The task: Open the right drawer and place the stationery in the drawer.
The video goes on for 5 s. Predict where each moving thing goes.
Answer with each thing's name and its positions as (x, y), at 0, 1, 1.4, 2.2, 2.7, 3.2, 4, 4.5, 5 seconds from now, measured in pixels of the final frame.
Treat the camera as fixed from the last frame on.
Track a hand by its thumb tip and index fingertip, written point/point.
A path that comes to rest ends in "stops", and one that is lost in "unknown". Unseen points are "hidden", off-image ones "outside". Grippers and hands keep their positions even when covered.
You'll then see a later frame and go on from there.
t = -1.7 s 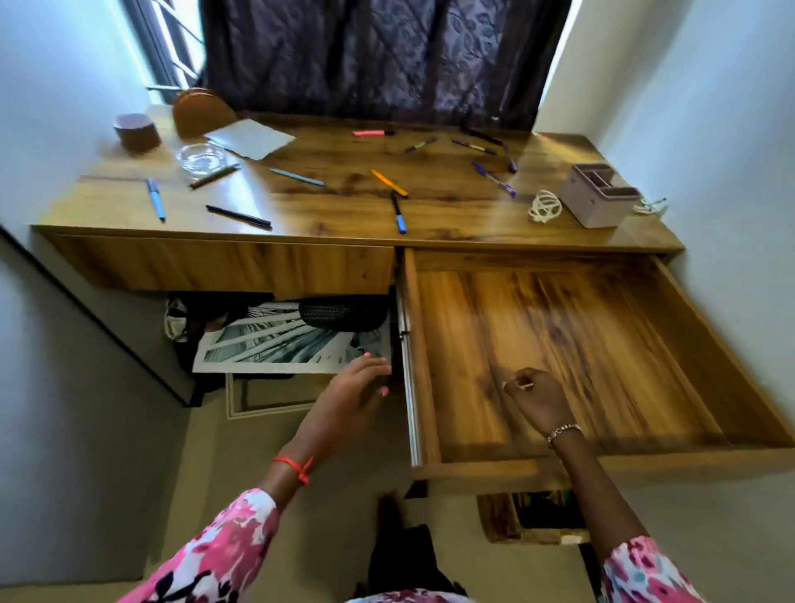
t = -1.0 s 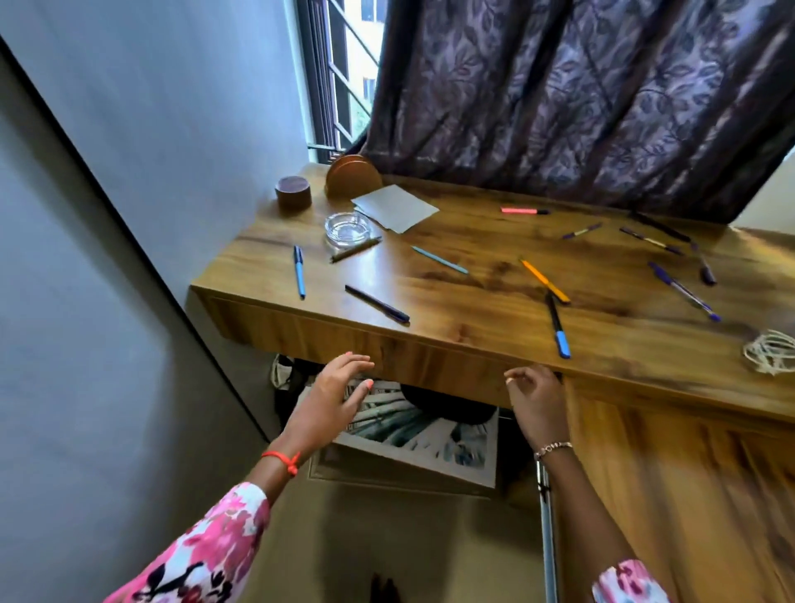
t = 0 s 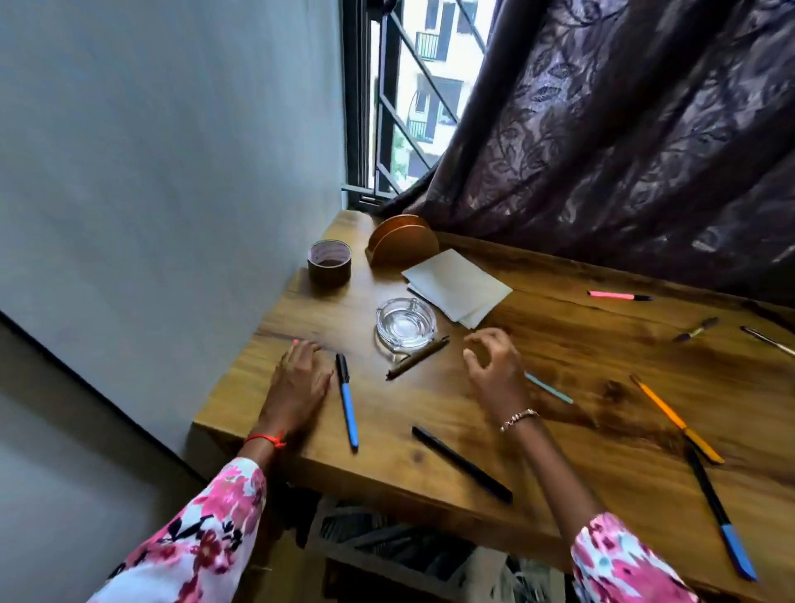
brown tape roll: (329, 264) (381, 277) (644, 402) outside outside stops
left hand: (328, 371)/(319, 345) (326, 364)/(313, 337) (549, 410)/(531, 362) outside outside outside outside outside outside
right hand: (469, 353)/(466, 344) (391, 296)/(393, 291) (642, 443)/(653, 431) outside outside outside outside outside outside

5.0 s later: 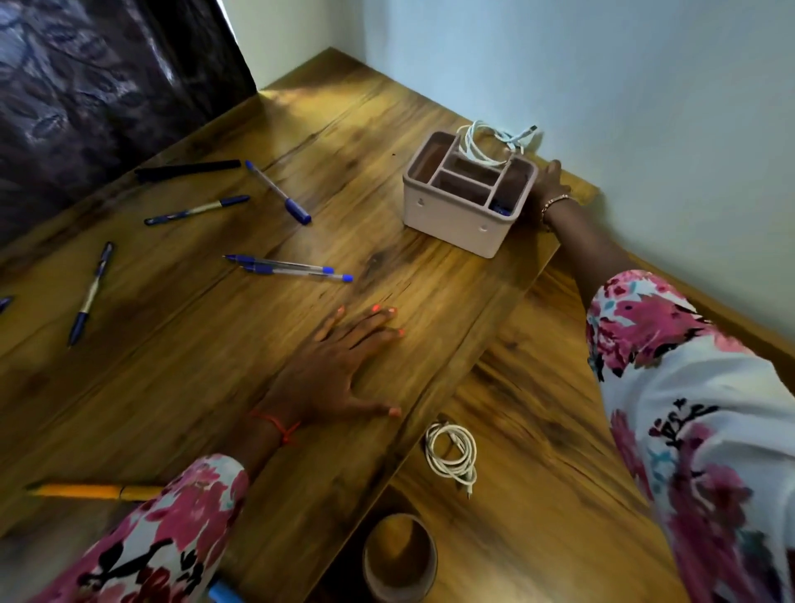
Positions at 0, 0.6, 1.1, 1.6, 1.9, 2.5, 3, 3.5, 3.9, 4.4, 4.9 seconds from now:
large coiled white cable: (492, 143) (570, 271) outside outside stops
pinkish plastic desk organizer: (467, 193) (467, 193) (467, 193) (467, 193) (467, 193) (545, 276) (583, 519) (575, 538) stops
black marker with blue cap: (224, 592) (224, 592) (224, 592) (224, 592) (224, 592) (224, 592) (224, 592) (224, 592) (224, 592) (184, 562) (87, 507)
left hand: (400, 408)/(405, 324) (398, 408)/(405, 325) (393, 394)/(392, 332) (387, 396)/(377, 334) (393, 405)/(378, 333) (394, 406)/(381, 337) (390, 404)/(377, 338) (250, 506)/(257, 465) outside outside outside
right hand: (501, 175)/(510, 160) (555, 297)/(562, 296) outside (497, 489)/(499, 474) (475, 259)/(507, 194) (579, 339)/(593, 326) outside (564, 544)/(595, 517) (208, 550)/(217, 529) (166, 562)/(168, 542) (74, 508)/(80, 471)

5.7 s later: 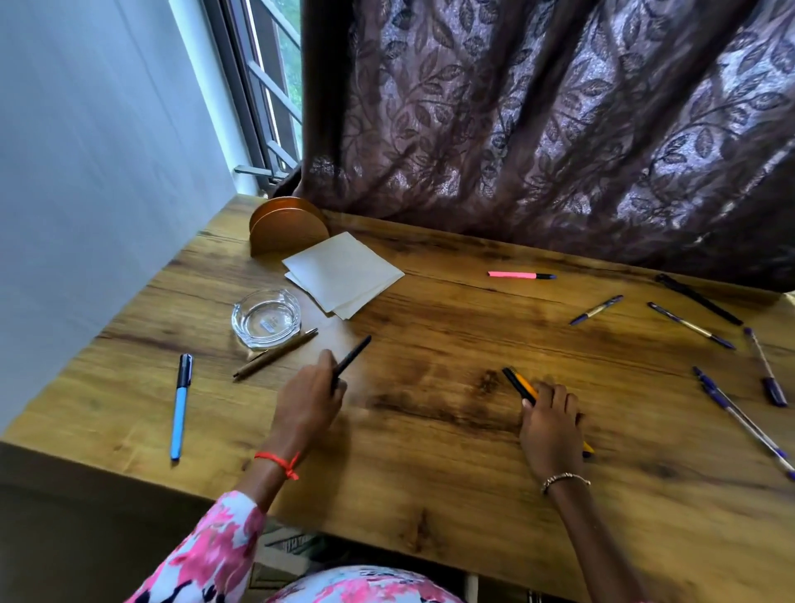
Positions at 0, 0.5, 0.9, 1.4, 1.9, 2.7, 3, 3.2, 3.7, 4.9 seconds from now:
blue marker with black cap: (180, 407) (180, 407) (180, 407) (176, 390) (197, 384) outside outside outside outside outside
black pen: (338, 369) (251, 368) (238, 384) (160, 392) (200, 391) (664, 602) outside outside outside outside
bronze metallic pen: (275, 353) (275, 353) (259, 365) (158, 375) (180, 369) (694, 600) outside outside outside outside
orange pen: (544, 407) (548, 409) (548, 408) (551, 410) (549, 409) outside outside outside outside outside
black marker with blue cap: (527, 393) (527, 393) (525, 393) (524, 392) (525, 395) outside outside outside outside outside
left hand: (337, 379)/(330, 369) (266, 373)/(245, 366) (243, 390)/(226, 394) (166, 398)/(158, 422) (210, 399)/(187, 416) outside outside outside outside outside
right hand: (528, 404)/(540, 388) (529, 407)/(540, 392) (532, 407)/(541, 393) (533, 407)/(542, 392) (531, 405)/(542, 392) (671, 590)/(639, 566) outside outside outside outside

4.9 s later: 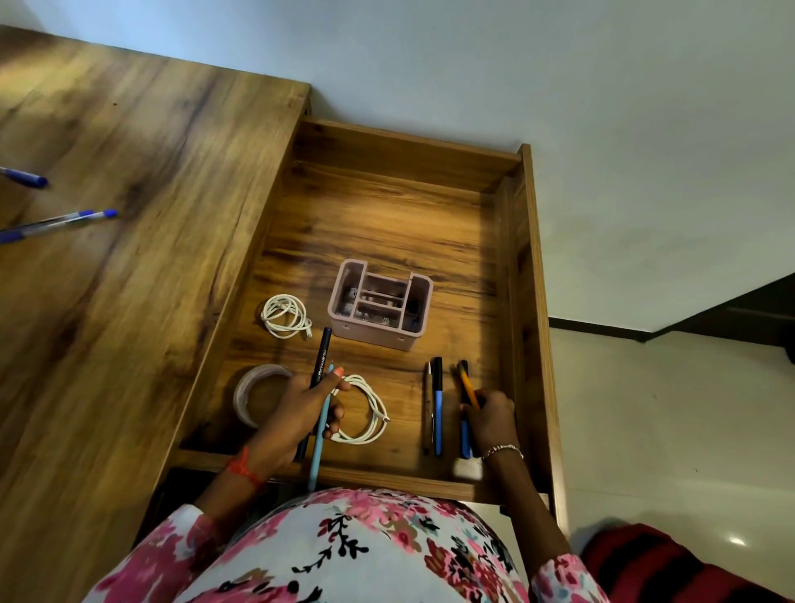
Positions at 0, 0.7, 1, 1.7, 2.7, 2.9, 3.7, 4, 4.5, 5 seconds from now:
black pen: (313, 388) (339, 398) (343, 404) (333, 408) (331, 380) (313, 368) (282, 208) (276, 214) (267, 222) (267, 222)
light teal pen: (322, 425) (337, 434) (339, 437) (332, 443) (356, 424) (340, 407) (303, 246) (305, 249) (306, 237) (292, 226)
orange pen: (473, 400) (460, 412) (464, 414) (478, 415) (365, 395) (349, 389) (304, 220) (306, 222) (320, 223) (287, 224)
left hand: (341, 367)/(351, 390) (365, 376)/(370, 400) (366, 380)/(373, 405) (356, 381)/(364, 406) (352, 342)/(372, 344) (329, 332)/(356, 336) (238, 260)/(219, 223) stops
right hand: (465, 405)/(466, 402) (438, 400)/(452, 407) (449, 403)/(459, 404) (473, 413)/(479, 410) (345, 390)/(341, 395) (328, 381)/(321, 386) (297, 221)/(307, 225) (300, 226)/(313, 227) (324, 226)/(327, 239) (278, 219)/(299, 233)

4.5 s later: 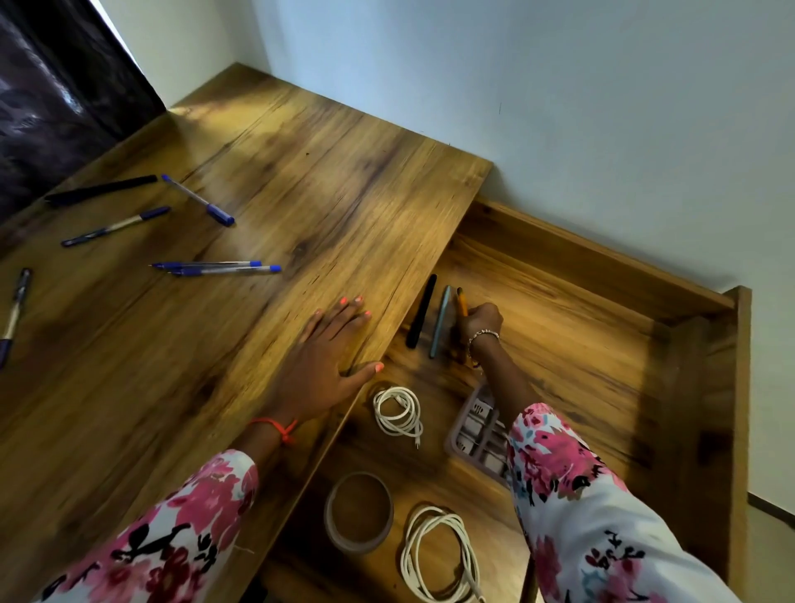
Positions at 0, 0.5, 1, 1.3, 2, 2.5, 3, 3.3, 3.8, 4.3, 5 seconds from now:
light teal pen: (440, 321) (430, 309) (417, 334) (420, 343) (440, 330) stops
orange pen: (465, 323) (430, 315) (433, 327) (436, 327) (471, 330) (465, 338) stops
navy and gold pen: (14, 317) (14, 317) (14, 317) (14, 317) (14, 317) (14, 317) (14, 317) (14, 317) (14, 317) (25, 310) outside
pair of clear blue ballpoints: (216, 267) (216, 267) (216, 267) (216, 267) (216, 267) (216, 267) (216, 267) (216, 267) (198, 249) (133, 235) (203, 178)
left hand: (379, 361)/(368, 306) (379, 360)/(369, 305) (378, 360)/(370, 305) (378, 360)/(370, 305) (379, 360)/(369, 305) (381, 361)/(367, 305) (238, 352)/(236, 329) (80, 386)/(75, 368) (32, 357)/(12, 328) (14, 338)/outside outside
right hand: (462, 316)/(460, 329) (419, 297)/(434, 314) (423, 310)/(425, 321) (425, 311)/(434, 319) (473, 319)/(484, 319) (473, 318)/(484, 321) (325, 230)/(324, 218) (209, 272)/(204, 240) (197, 260)/(200, 246) (101, 237)/(94, 218) (180, 186)/(199, 169)

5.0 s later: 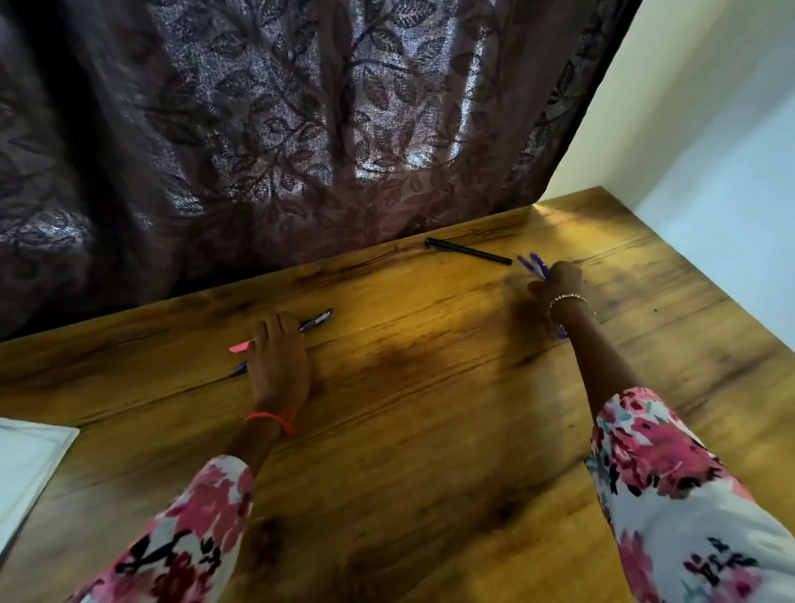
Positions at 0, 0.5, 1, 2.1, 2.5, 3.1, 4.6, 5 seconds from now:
pink pen with black cap: (273, 334) (279, 343) (584, 521) outside outside outside outside outside
navy and gold pen: (284, 341) (289, 338) (563, 469) outside outside outside outside outside
navy and gold pen: hidden hidden (623, 528) outside outside outside outside outside
slim black pen: (468, 251) (461, 273) (612, 508) outside outside outside outside outside
clear ballpoint with blue cap: (549, 298) (488, 288) (634, 549) outside outside outside outside outside
pair of clear blue ballpoints: (551, 286) (488, 288) (637, 531) outside outside outside outside outside
left hand: (288, 337)/(284, 326) (295, 325)/(279, 322) (570, 466)/(580, 494) outside outside/(789, 576) outside/(786, 590) (737, 596)/(767, 597) (742, 597)/(772, 599)
right hand: (532, 285)/(552, 277) (470, 277)/(473, 273) (602, 494)/(602, 528) outside outside outside outside outside

